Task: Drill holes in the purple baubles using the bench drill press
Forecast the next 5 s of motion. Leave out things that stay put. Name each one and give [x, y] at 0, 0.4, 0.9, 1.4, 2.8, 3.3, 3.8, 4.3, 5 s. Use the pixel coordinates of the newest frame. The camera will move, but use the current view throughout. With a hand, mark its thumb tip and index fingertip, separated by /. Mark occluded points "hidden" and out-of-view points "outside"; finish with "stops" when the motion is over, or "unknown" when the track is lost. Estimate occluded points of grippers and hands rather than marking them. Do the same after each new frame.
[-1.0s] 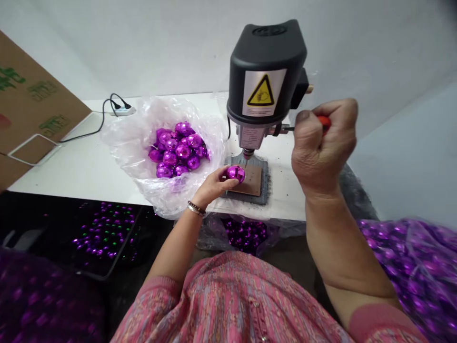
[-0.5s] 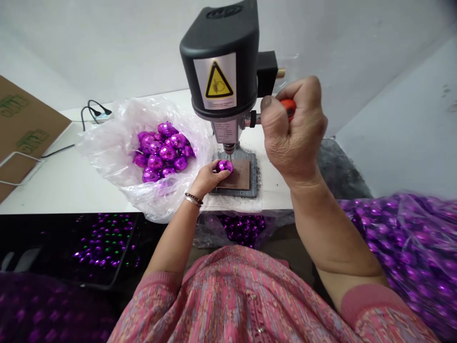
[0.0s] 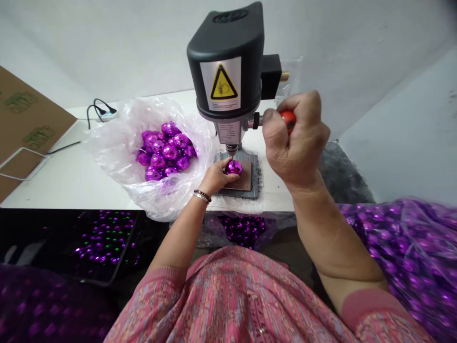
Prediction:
drill press lever with red knob: [287, 118] [279, 151] [276, 160] [282, 149] [292, 113] [290, 115] [298, 64] [300, 58] [302, 75]
shiny purple bauble: hidden hidden hidden hidden [215, 177] [225, 170] [230, 169] [235, 169] [235, 169]
left hand: [238, 176]/[233, 158] [238, 176]/[237, 166] [238, 177]/[236, 164] [238, 178]/[236, 163] [208, 175]/[211, 162] [229, 175]/[221, 161] [231, 177]/[227, 159] [238, 175]/[233, 159] [238, 173]/[231, 160]
right hand: [270, 112]/[273, 118] [263, 147]/[268, 144] [264, 155]/[267, 153] [268, 140]/[271, 143] [273, 105]/[280, 115] [270, 104]/[277, 114] [274, 55]/[298, 71] [276, 44]/[298, 60] [274, 62]/[296, 78]

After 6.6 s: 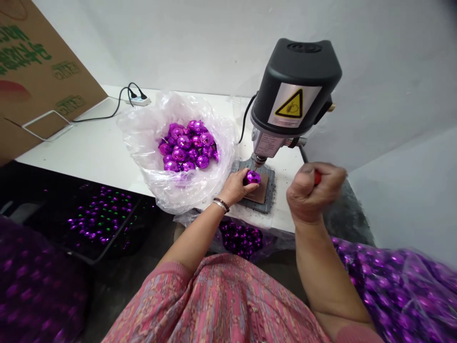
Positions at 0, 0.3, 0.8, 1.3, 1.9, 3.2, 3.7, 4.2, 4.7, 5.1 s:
drill press lever with red knob: [316, 176] [347, 139] [346, 141] [355, 124] [360, 85] [321, 166] [311, 179] [301, 185] [346, 144] [342, 149]
shiny purple bauble: [253, 178] [249, 194] hidden hidden hidden hidden hidden hidden hidden hidden
shiny purple bauble: hidden hidden hidden [243, 176] [258, 175] [261, 177] [257, 178] [253, 178] [253, 194] [252, 233]
left hand: [256, 184]/[252, 170] [247, 203]/[251, 183] [207, 164]/[202, 157] [229, 175]/[232, 164] [248, 179]/[243, 167] [253, 187]/[252, 169] [253, 188]/[251, 168] [253, 187]/[252, 169] [233, 198]/[245, 185] [194, 157]/[194, 151]
right hand: [308, 167]/[305, 168] [333, 123]/[327, 135] [326, 131]/[325, 139] [336, 111]/[339, 128] [350, 70]/[356, 92] [308, 154]/[310, 159] [297, 170]/[300, 168] [293, 174]/[297, 177] [325, 132]/[327, 140] [320, 139]/[326, 146]

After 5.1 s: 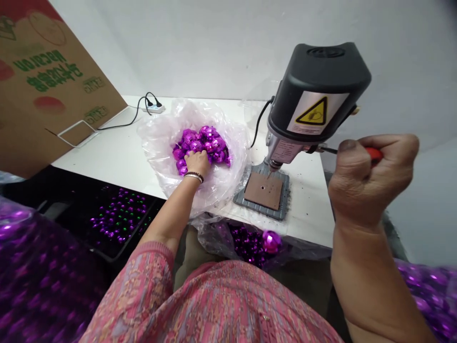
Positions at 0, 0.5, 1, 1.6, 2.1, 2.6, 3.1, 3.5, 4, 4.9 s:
drill press lever with red knob: [372, 154] [370, 154] [368, 152] [391, 90] [389, 90] [393, 98] [367, 156] [343, 181] [335, 187] [385, 137]
shiny purple bauble: hidden [231, 167] [252, 179] [260, 179] [264, 181] [267, 182] [266, 183] [266, 183] [267, 183] [251, 217]
left hand: [207, 161]/[207, 155] [230, 169]/[228, 158] [258, 182]/[254, 176] [265, 184]/[257, 171] [268, 189]/[262, 171] [271, 189]/[265, 171] [272, 190]/[264, 175] [270, 189]/[265, 176] [271, 189]/[266, 178] [238, 192]/[247, 177]
right hand: [345, 144]/[352, 151] [349, 142]/[351, 150] [351, 139]/[347, 148] [367, 75]/[390, 95] [372, 73]/[391, 92] [369, 83]/[395, 99] [348, 140]/[354, 151] [327, 170]/[329, 172] [321, 176]/[325, 177] [356, 121]/[357, 135]

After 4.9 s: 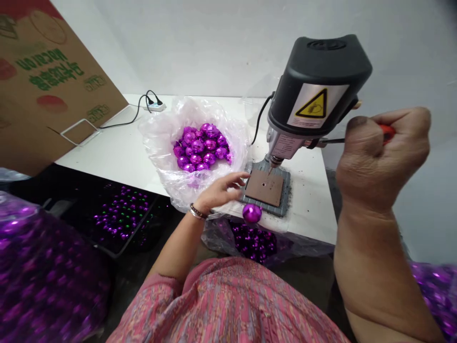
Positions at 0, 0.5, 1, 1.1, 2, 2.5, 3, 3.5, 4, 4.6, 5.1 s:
drill press lever with red knob: [386, 131] [379, 136] [379, 133] [378, 130] [392, 79] [391, 118] [344, 175] [335, 181] [331, 185] [378, 140] [375, 142]
shiny purple bauble: hidden hidden [257, 181] [258, 179] [274, 179] [272, 178] [271, 179] [269, 179] [268, 180] [254, 239] hidden
left hand: [238, 189]/[247, 174] [220, 160]/[212, 151] [254, 184]/[250, 168] [257, 185]/[251, 171] [265, 187]/[265, 171] [268, 189]/[267, 170] [268, 189]/[268, 173] [267, 189]/[267, 171] [268, 189]/[269, 172] [213, 164]/[216, 160] [223, 159]/[222, 154]
right hand: [356, 115]/[358, 130] [351, 123]/[358, 134] [351, 118]/[367, 133] [353, 112]/[370, 128] [379, 64]/[391, 82] [364, 101]/[382, 117] [328, 165]/[331, 166] [321, 172]/[324, 171] [321, 175]/[322, 177] [350, 130]/[356, 139] [351, 133]/[355, 143]

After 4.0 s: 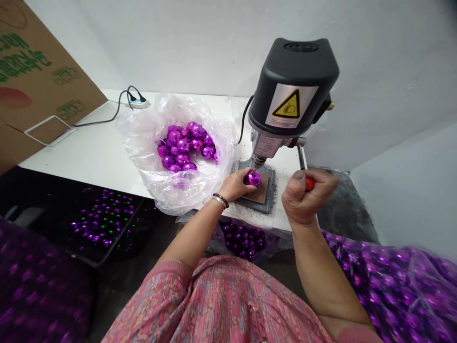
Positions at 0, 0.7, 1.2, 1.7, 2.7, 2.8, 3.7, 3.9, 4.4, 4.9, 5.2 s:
drill press lever with red knob: [308, 183] [346, 140] [344, 142] [361, 102] [362, 83] [361, 85] [317, 174] [315, 177] [313, 180] [349, 131] [349, 138]
shiny purple bauble: [253, 179] [239, 238] hidden hidden hidden hidden hidden hidden hidden hidden hidden
shiny purple bauble: hidden hidden [206, 157] [239, 175] [251, 178] [252, 179] [252, 179] [253, 179] [253, 179] [248, 184] [239, 216]
left hand: [255, 188]/[255, 171] [199, 165]/[202, 160] [209, 160]/[208, 154] [241, 174]/[235, 170] [253, 187]/[248, 168] [254, 187]/[249, 168] [254, 188]/[250, 168] [255, 188]/[251, 169] [254, 188]/[251, 170] [247, 196]/[253, 177] [212, 175]/[221, 164]
right hand: [299, 174]/[300, 175] [323, 130]/[329, 139] [323, 133]/[328, 142] [339, 93]/[352, 108] [343, 67]/[358, 89] [342, 69]/[358, 91] [303, 166]/[306, 165] [302, 169]/[304, 169] [299, 172]/[301, 175] [330, 124]/[332, 133] [325, 131]/[332, 139]

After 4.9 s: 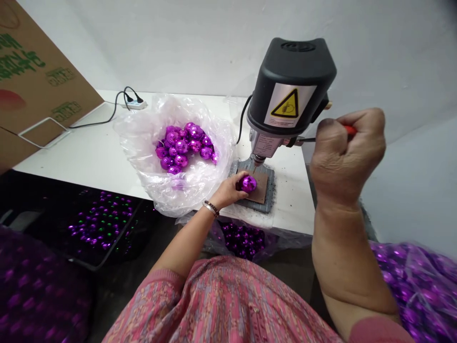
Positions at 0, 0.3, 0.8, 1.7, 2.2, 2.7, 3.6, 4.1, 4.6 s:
drill press lever with red knob: [348, 131] [348, 137] [344, 139] [361, 85] [358, 83] [360, 96] [312, 177] [301, 185] [345, 143]
shiny purple bauble: [248, 184] [239, 216] hidden hidden hidden hidden hidden hidden hidden
shiny purple bauble: hidden hidden [196, 159] [245, 175] [247, 175] [251, 178] [252, 178] [252, 179] [247, 199]
left hand: [247, 196]/[252, 176] [211, 175]/[220, 164] [201, 164]/[195, 154] [251, 177]/[240, 169] [251, 180]/[243, 169] [254, 187]/[248, 168] [254, 188]/[251, 170] [255, 189]/[251, 170] [232, 196]/[246, 181]
right hand: [329, 124]/[331, 133] [324, 130]/[331, 138] [323, 131]/[329, 140] [340, 75]/[357, 94] [341, 71]/[354, 89] [336, 85]/[354, 102] [297, 168]/[300, 168] [295, 176]/[297, 177] [324, 134]/[330, 144]

